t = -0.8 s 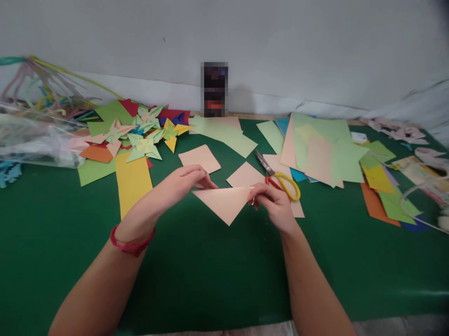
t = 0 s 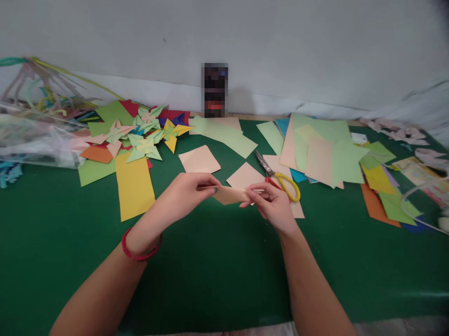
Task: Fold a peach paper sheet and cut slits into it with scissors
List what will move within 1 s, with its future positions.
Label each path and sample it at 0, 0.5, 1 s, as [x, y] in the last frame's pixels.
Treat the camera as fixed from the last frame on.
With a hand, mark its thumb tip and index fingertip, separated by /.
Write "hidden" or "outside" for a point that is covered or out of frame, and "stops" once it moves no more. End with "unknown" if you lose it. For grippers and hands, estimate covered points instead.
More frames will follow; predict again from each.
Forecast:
peach paper square: [229, 194] [239, 175] [242, 175]
left hand: [219, 189]/[223, 192] [213, 176]/[227, 177] [230, 181]/[227, 186]
right hand: [249, 192]/[246, 191] [260, 185]/[260, 186] [261, 185]/[272, 165]

